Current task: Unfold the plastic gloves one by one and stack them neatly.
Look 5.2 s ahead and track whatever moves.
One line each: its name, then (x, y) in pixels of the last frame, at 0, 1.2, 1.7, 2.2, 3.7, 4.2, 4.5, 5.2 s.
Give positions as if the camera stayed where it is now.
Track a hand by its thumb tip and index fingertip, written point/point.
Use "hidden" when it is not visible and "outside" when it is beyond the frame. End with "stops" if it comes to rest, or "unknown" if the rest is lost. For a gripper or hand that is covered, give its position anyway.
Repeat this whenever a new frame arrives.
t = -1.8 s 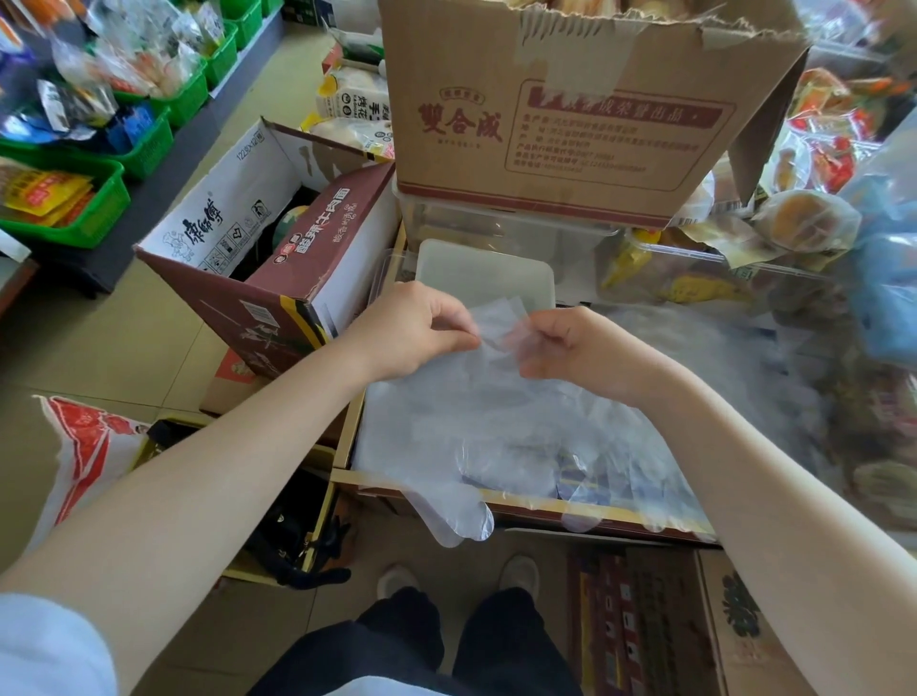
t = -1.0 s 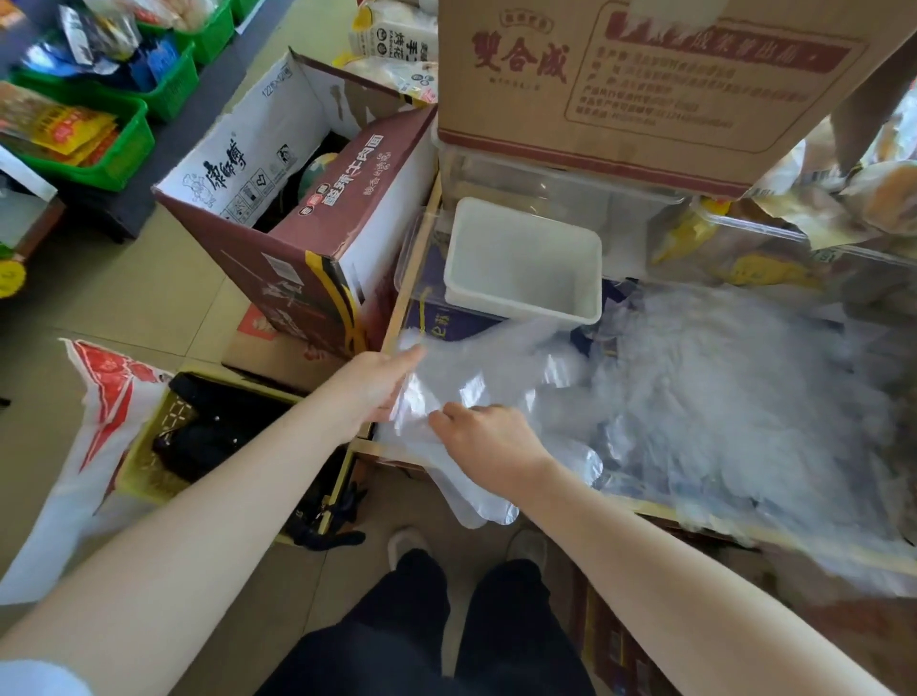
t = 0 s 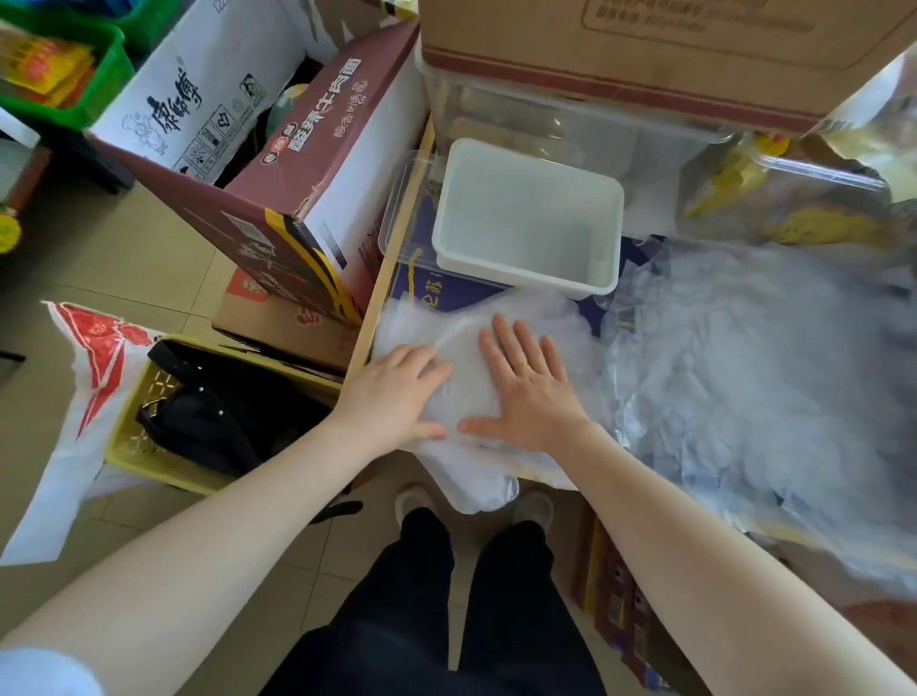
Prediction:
clear plastic glove: (480, 387) (545, 382) hidden hidden hidden hidden hidden hidden
clear plastic glove: hidden (783, 394) (847, 367) (813, 397) (749, 402) (671, 393) (572, 379) (489, 392)
left hand: (453, 418)/(453, 348) (875, 327)/(776, 317) (826, 277)/(842, 292) (734, 296)/(703, 244) (761, 363)/(776, 368) (647, 366)/(667, 380) (481, 331)/(491, 347) (374, 338)/(389, 349)
right hand: (460, 417)/(488, 324) (838, 366)/(837, 375) (904, 307)/(897, 309) (834, 294)/(822, 292) (822, 317)/(830, 308) (728, 292)/(746, 302) (692, 254)/(697, 276) (606, 285)/(601, 301)

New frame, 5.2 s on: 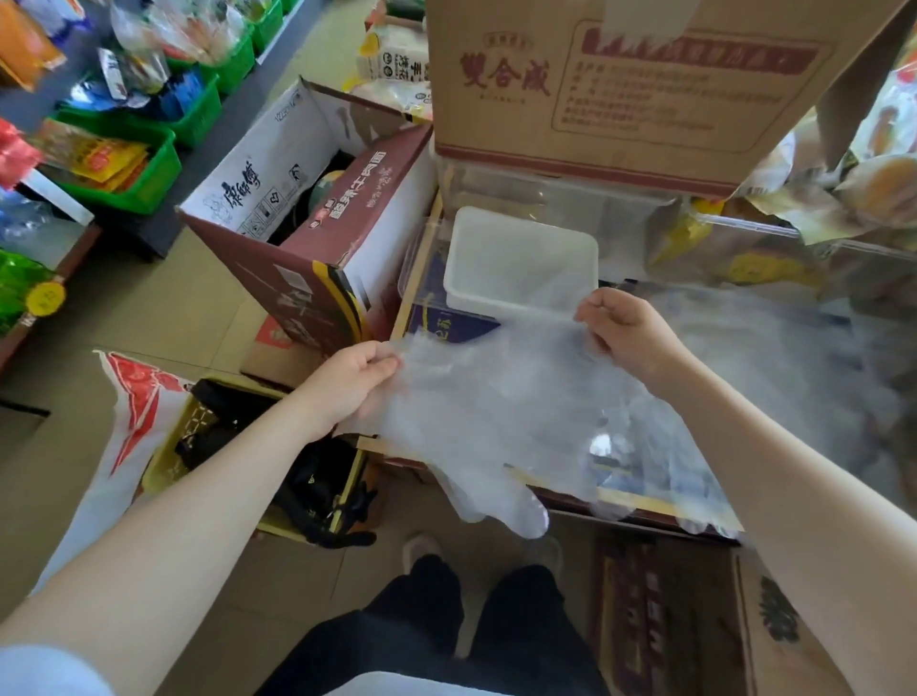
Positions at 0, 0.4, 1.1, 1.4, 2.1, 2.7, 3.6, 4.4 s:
clear plastic glove: (494, 402) (505, 399) (528, 389) (511, 391) (502, 395) (507, 385) (459, 411) hidden
stack of clear plastic gloves: (466, 428) (466, 428) (466, 428) (466, 428) (466, 428) (466, 428) (466, 428) (489, 428)
left hand: (398, 360)/(410, 368) (445, 356)/(451, 363) (444, 394)/(437, 409) (411, 389)/(426, 411) (494, 337)/(499, 333) (480, 318)/(491, 318) (382, 404)/(382, 429) (436, 440)/(436, 444)
right hand: (585, 312)/(581, 323) (604, 317)/(598, 327) (641, 318)/(632, 321) (620, 307)/(611, 314) (538, 328)/(534, 340) (565, 354)/(579, 340) (452, 374)/(457, 319) (476, 384)/(482, 379)

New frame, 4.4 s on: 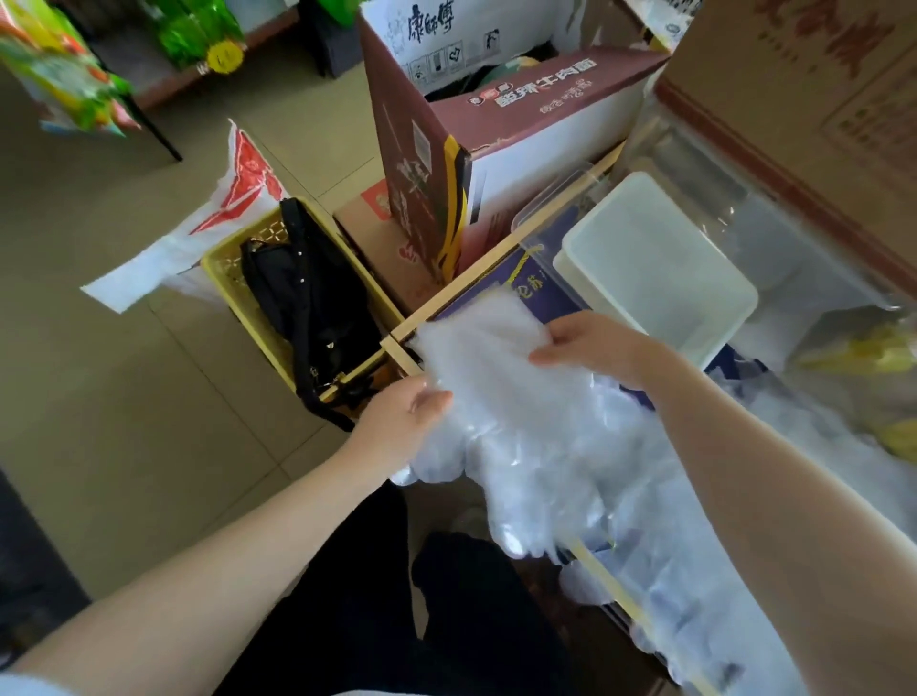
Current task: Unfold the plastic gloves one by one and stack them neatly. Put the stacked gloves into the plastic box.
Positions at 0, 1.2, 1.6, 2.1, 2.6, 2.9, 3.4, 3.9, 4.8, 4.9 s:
stack of clear plastic gloves: (509, 409) (475, 379) (493, 337) (560, 334) (608, 337) (603, 342) (617, 340) (607, 338) (583, 371) (583, 372)
left hand: (452, 385)/(451, 389) (471, 280)/(474, 281) (495, 228)/(508, 231) (534, 275)/(554, 258) (580, 251)/(583, 280) (564, 299)/(585, 289) (566, 289)/(569, 292) (567, 245)/(593, 264) (537, 283)/(542, 276) (537, 268)/(538, 225)
right hand: (526, 360)/(534, 359) (522, 329)/(533, 335) (527, 309)/(539, 308) (624, 313)/(608, 333) (637, 372)/(630, 370) (651, 379)/(644, 368) (653, 383)/(649, 369) (720, 390)/(665, 380) (662, 386)/(664, 396) (664, 388)/(663, 395)

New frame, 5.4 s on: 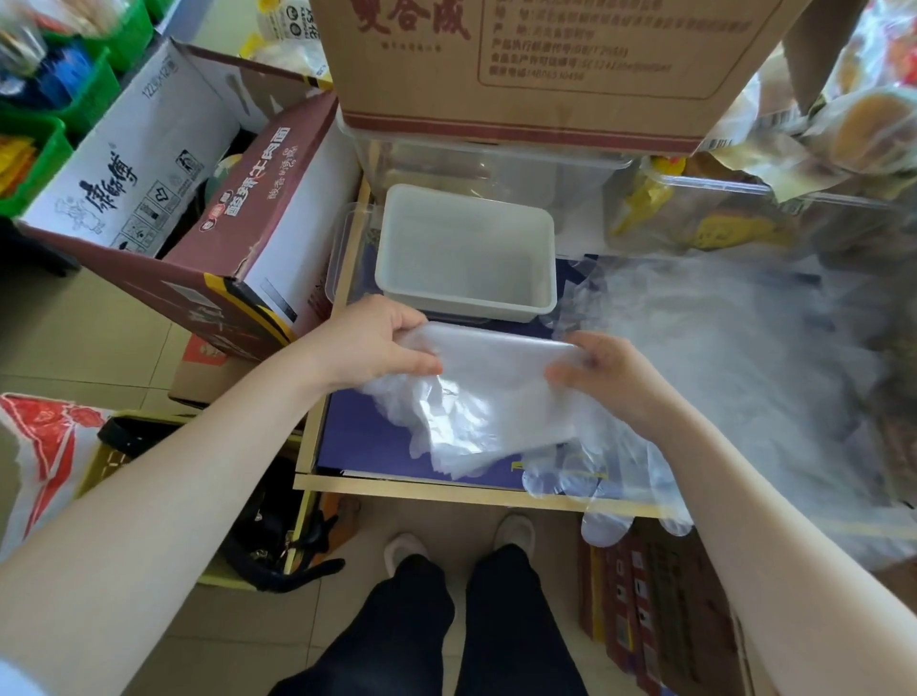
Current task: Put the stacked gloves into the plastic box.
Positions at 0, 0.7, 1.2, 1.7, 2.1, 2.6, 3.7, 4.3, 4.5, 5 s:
stack of clear plastic gloves: (487, 390) (455, 368) (448, 361) (451, 391) (437, 356) (469, 344) (459, 273) (437, 299) (439, 297) (454, 289)
white plastic box: (467, 254) (467, 254) (467, 254) (467, 254) (467, 254) (467, 254) (453, 263) (447, 281) (445, 284) (448, 277)
left hand: (447, 369)/(439, 361) (441, 340)/(414, 322) (409, 328)/(417, 322) (406, 325)/(424, 329) (399, 315)/(426, 320) (453, 269)/(452, 246) (428, 282)/(415, 246) (414, 315)/(417, 279) (410, 316)/(411, 282) (399, 283)/(425, 272)
right hand: (543, 369)/(547, 361) (469, 343)/(460, 344) (478, 291)/(503, 267) (470, 328)/(461, 282) (478, 313)/(479, 315) (476, 274)/(480, 267) (511, 293)/(495, 251) (461, 323)/(440, 258) (465, 326)/(459, 251) (547, 314)/(550, 271)

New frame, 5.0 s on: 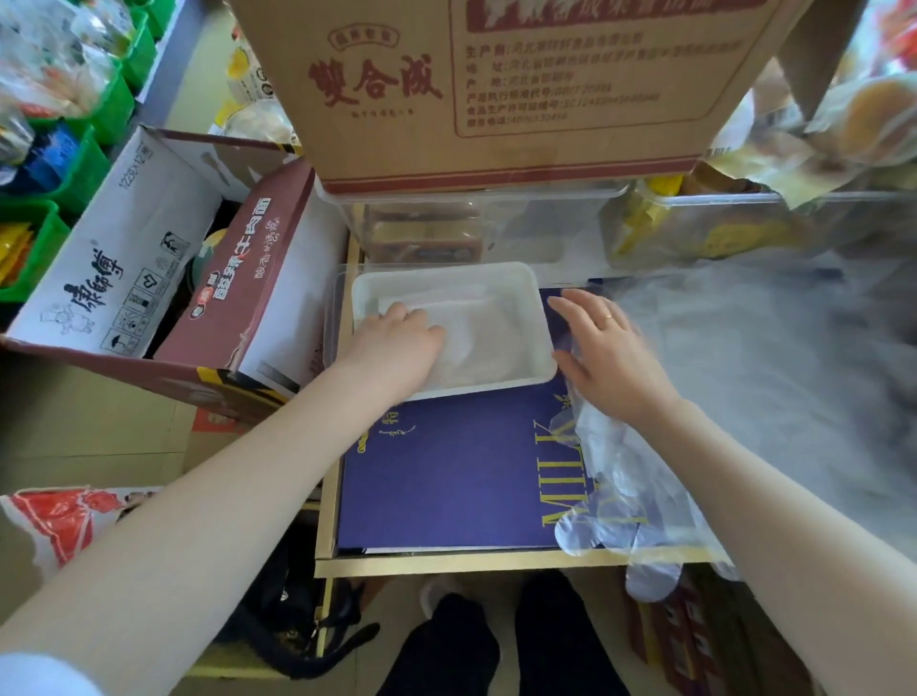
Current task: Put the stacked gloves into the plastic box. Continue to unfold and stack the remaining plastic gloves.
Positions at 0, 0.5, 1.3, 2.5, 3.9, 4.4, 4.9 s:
clear plastic glove: hidden (690, 419) (655, 393) (481, 491) (439, 488) (440, 505) (440, 505)
left hand: (400, 344)/(427, 326) (627, 414)/(623, 411) (678, 362)/(712, 360) (458, 485)/(443, 475) (348, 488)/(353, 506) (404, 486)/(433, 476) (706, 385)/(633, 363)
right hand: (560, 354)/(557, 307) (715, 406)/(732, 403) (764, 368)/(774, 314) (466, 423)/(443, 421) (550, 499)/(512, 518) (643, 416)/(669, 380) (688, 409)/(683, 411)

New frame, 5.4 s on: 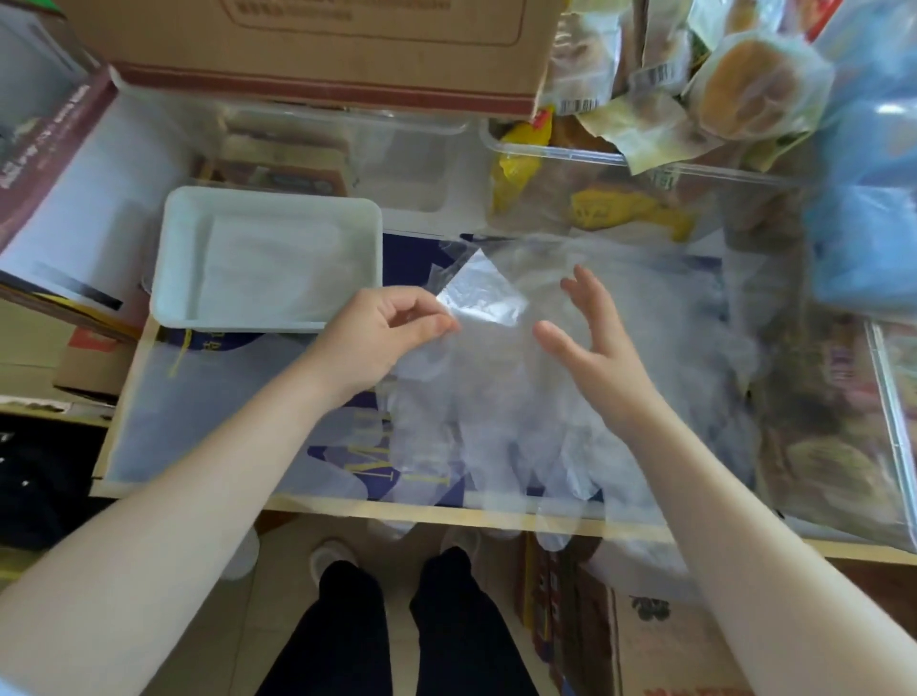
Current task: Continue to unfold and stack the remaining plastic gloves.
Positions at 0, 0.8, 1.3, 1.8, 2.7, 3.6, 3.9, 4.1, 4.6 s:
clear plastic glove: (466, 380) (325, 414) (225, 417) (210, 441) stops
clear plastic glove: hidden hidden hidden (474, 358) (392, 374) (101, 446) (168, 397) (176, 430) (93, 368)
clear plastic glove: hidden hidden hidden hidden (336, 420) outside outside outside outside
left hand: (446, 322)/(458, 327) (201, 362)/(224, 384) (105, 419)/(115, 445) (206, 410)/(204, 416) (301, 293)/(293, 323) outside outside outside outside
right hand: (528, 323)/(564, 271) (315, 304)/(346, 333) (292, 339)/(298, 330) (483, 341)/(493, 346) (426, 301)/(442, 319) (112, 377)/(105, 406) (183, 299)/(163, 327) (204, 313)/(173, 343) (105, 271)/(78, 302)

